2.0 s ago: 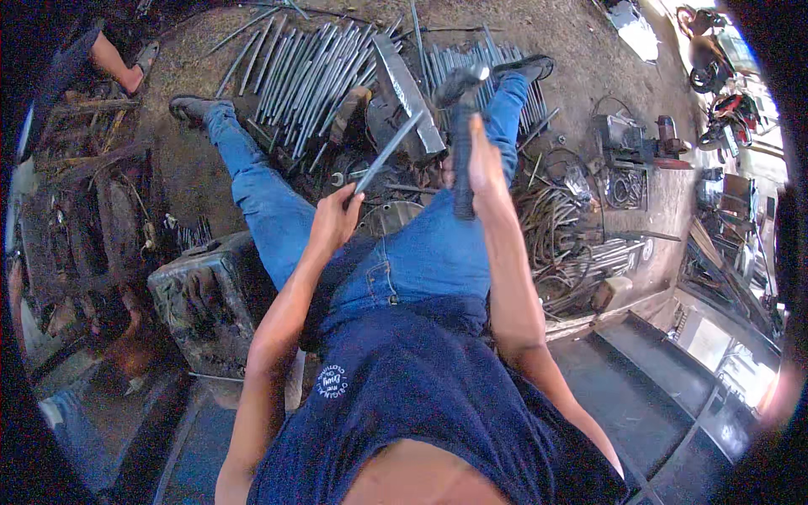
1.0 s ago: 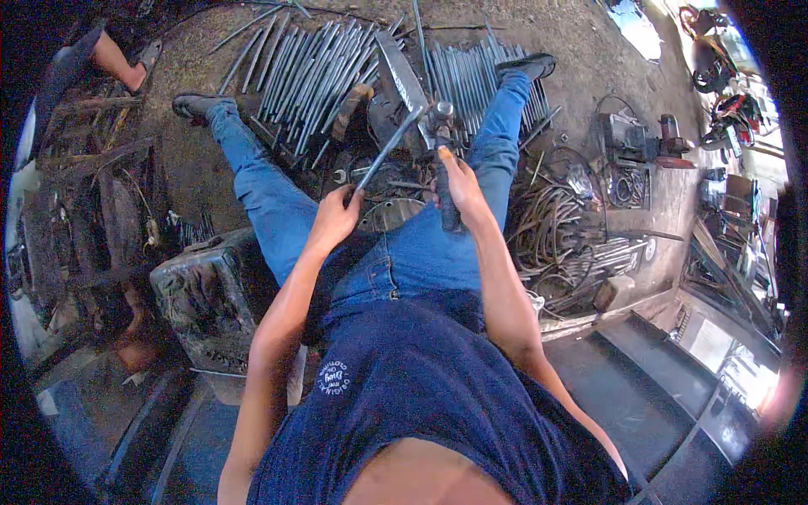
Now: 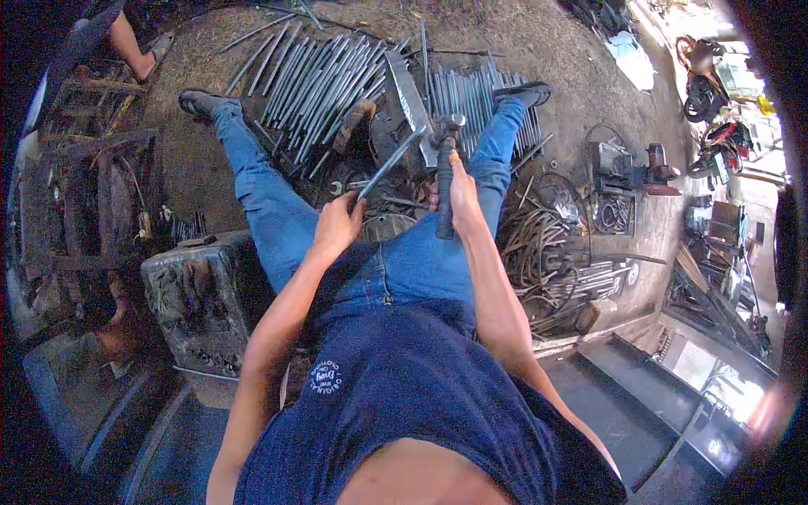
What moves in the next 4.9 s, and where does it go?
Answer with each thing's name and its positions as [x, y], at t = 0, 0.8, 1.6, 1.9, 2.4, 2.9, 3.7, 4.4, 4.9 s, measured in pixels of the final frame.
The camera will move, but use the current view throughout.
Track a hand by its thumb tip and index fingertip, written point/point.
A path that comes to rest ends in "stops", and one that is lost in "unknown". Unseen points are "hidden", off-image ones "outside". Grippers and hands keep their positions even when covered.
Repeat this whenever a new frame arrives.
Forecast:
steel rod: [379, 177] [377, 173] [375, 177] [379, 173] [379, 174] [359, 183] [376, 166] stops
ball-peen hammer with black wrapped handle: [446, 170] [443, 170] [434, 162] [441, 183] [553, 96] [474, 190] [578, 89] [448, 172] [434, 150]
left hand: [364, 201]/[357, 198] [360, 197]/[352, 192] [363, 195]/[357, 190] [363, 195]/[356, 193] [362, 198]/[356, 194] [345, 206]/[340, 202] [359, 190]/[357, 179] [358, 198]/[356, 197] [356, 203]/[351, 203]
right hand: [458, 150]/[439, 171] [458, 153]/[435, 182] [447, 145]/[428, 171] [454, 166]/[435, 193] [566, 99]/[519, 107] [487, 176]/[465, 199] [598, 93]/[535, 88] [463, 152]/[443, 178] [452, 134]/[431, 161]

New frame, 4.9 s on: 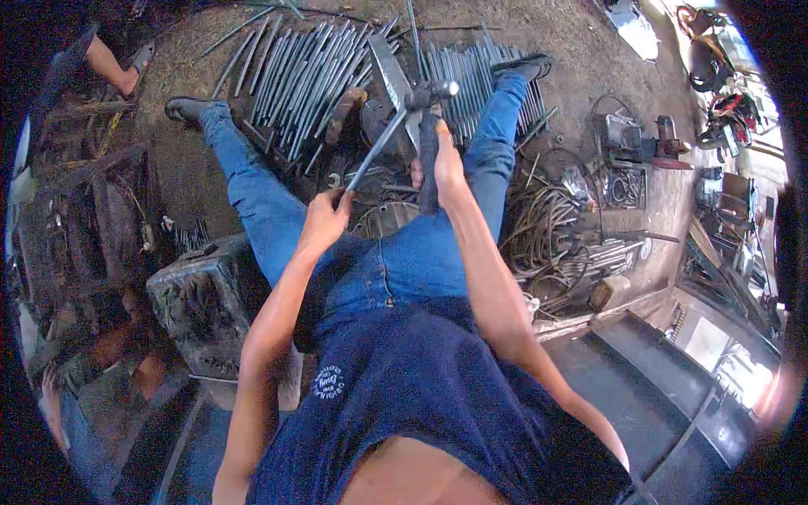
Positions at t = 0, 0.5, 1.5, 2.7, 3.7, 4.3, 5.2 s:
ball-peen hammer with black wrapped handle: [429, 139] [448, 151] [453, 145] [538, 67] [523, 77] [441, 164] [443, 161]
left hand: [352, 199]/[348, 198] [354, 196]/[350, 196] [356, 190]/[348, 194] [360, 192]/[361, 196] [360, 189]/[361, 195] [365, 189]/[359, 184] [365, 188]/[360, 183]
right hand: [448, 120]/[427, 150] [465, 129]/[439, 159] [469, 127]/[447, 157] [550, 60]/[500, 83] [533, 72]/[489, 88] [452, 144]/[432, 174] [456, 141]/[434, 171]

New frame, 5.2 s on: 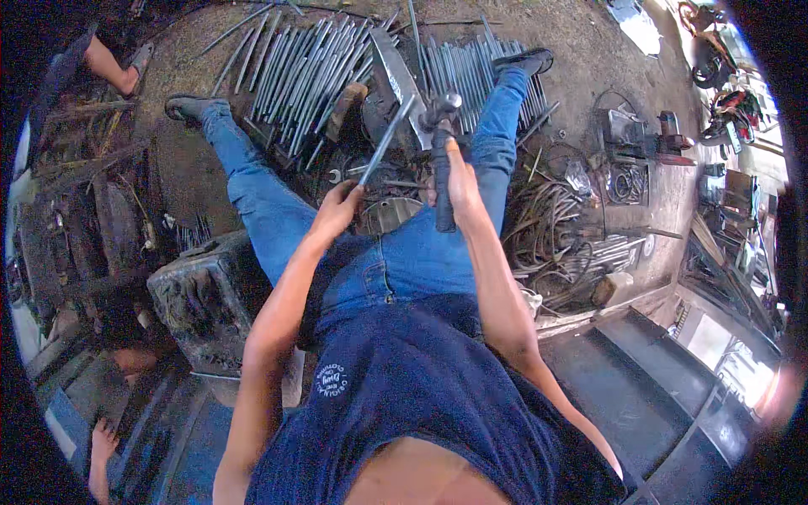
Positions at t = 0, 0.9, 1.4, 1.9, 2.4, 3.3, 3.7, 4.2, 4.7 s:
steel rod: [377, 155] [375, 155] [371, 162] [370, 157] [371, 161] [373, 157] [368, 152] [361, 154] [360, 152]
ball-peen hammer with black wrapped handle: [442, 158] [434, 168] [538, 72] [437, 163] [520, 73] [538, 73] [436, 130] [465, 135] [438, 110]
left hand: [365, 186]/[360, 181] [364, 186]/[358, 180] [360, 189]/[363, 190] [357, 189]/[358, 187] [360, 189]/[363, 195] [360, 190]/[355, 183] [358, 182]/[355, 182] [346, 187]/[337, 180] [344, 189]/[336, 185]
right hand: [455, 138]/[433, 168] [444, 151]/[428, 184] [559, 72]/[506, 88] [449, 147]/[434, 177] [532, 69]/[489, 97] [556, 62]/[508, 87] [455, 114]/[430, 145] [455, 114]/[451, 135] [432, 92]/[428, 113]

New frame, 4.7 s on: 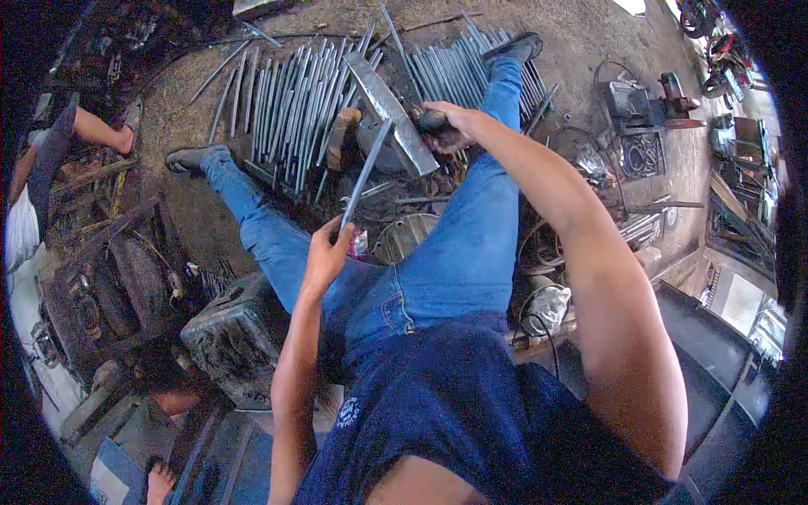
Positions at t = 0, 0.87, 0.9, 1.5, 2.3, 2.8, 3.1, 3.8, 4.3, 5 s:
steel rod: [360, 186] [341, 147] [344, 141] [339, 176] [347, 203] [357, 213] [363, 219] [368, 216] [373, 212] [380, 224]
left hand: [350, 227]/[343, 221] [338, 220]/[342, 204] [340, 222]/[345, 205] [346, 275]/[358, 244] [348, 302]/[360, 269] [356, 309]/[372, 287] [359, 315]/[367, 289] [361, 309]/[356, 281] [363, 305]/[354, 280] [358, 310]/[340, 287]
right hand: [422, 106]/[422, 128] [506, 95]/[480, 116] [507, 94]/[480, 114] [397, 158]/[308, 133] [298, 281]/[238, 230] [336, 270]/[235, 208] [332, 305]/[230, 213] [307, 315]/[224, 228] [298, 315]/[226, 229] [299, 284]/[229, 234]

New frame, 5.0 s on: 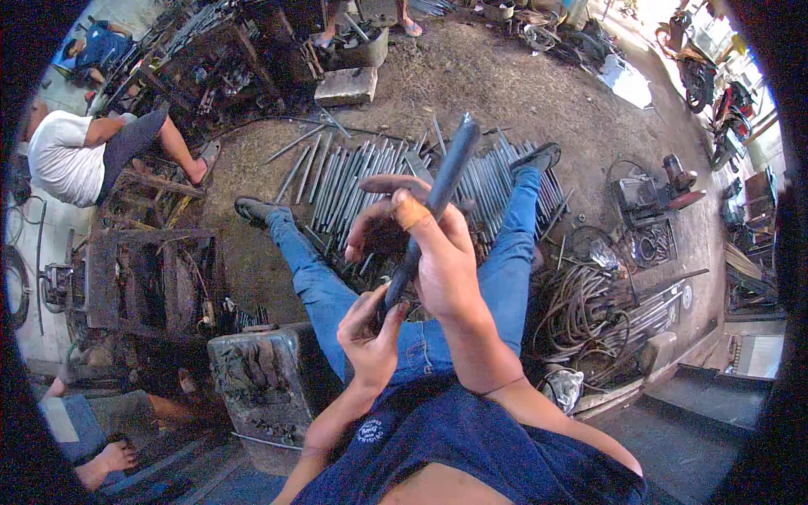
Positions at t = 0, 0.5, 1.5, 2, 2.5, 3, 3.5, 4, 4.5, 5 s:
steel rod: [428, 218] [428, 221] [424, 203] [345, 212] [363, 210] [417, 203] [423, 180] [402, 194] [395, 197] [393, 198]
left hand: [398, 304]/[389, 285] [398, 303]/[388, 281] [364, 287]/[349, 266] [304, 235]/[303, 208] [385, 260]/[357, 238] [417, 243]/[404, 232] [361, 183]/[333, 107] [331, 121]/[421, 132] [321, 118]/[389, 152] [322, 118]/[399, 151]
right hand: [403, 192]/[365, 186] [417, 183]/[367, 182] [445, 180]/[399, 179] [476, 235]/[471, 176] [434, 287]/[434, 280] [456, 282]/[446, 300] [451, 272]/[439, 289] [441, 277]/[423, 290] [430, 274]/[409, 288] [429, 278]/[411, 284]

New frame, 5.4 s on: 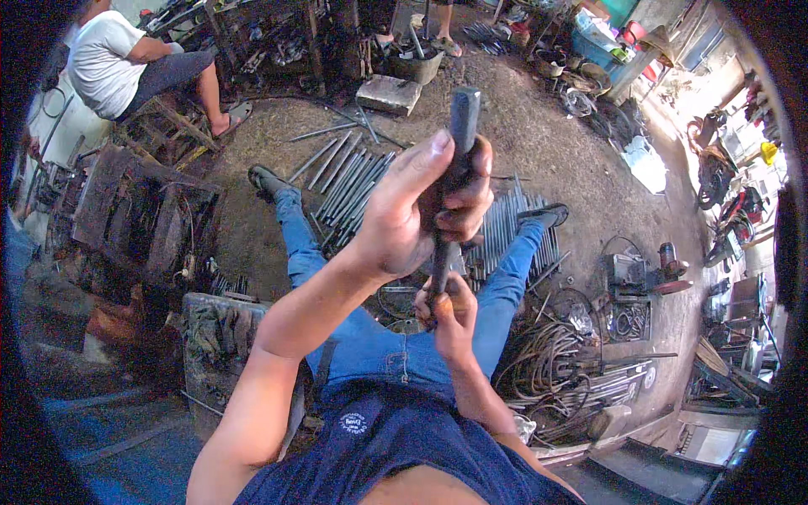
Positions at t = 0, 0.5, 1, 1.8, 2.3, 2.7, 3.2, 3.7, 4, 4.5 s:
left hand: [437, 129]/[486, 167] [444, 124]/[502, 152] [446, 112]/[495, 139] [441, 115]/[484, 141] [441, 121]/[489, 136] [451, 124]/[494, 139] [453, 126]/[485, 137] [450, 130]/[491, 137] [457, 132]/[492, 136] [462, 137]/[477, 137]
right hand: [442, 289]/[425, 287] [445, 291]/[425, 290] [452, 288]/[423, 288] [439, 288]/[429, 283] [444, 285]/[422, 282] [450, 282]/[423, 279] [443, 281]/[432, 274] [447, 280]/[433, 272] [452, 277]/[433, 271] [451, 278]/[436, 264]

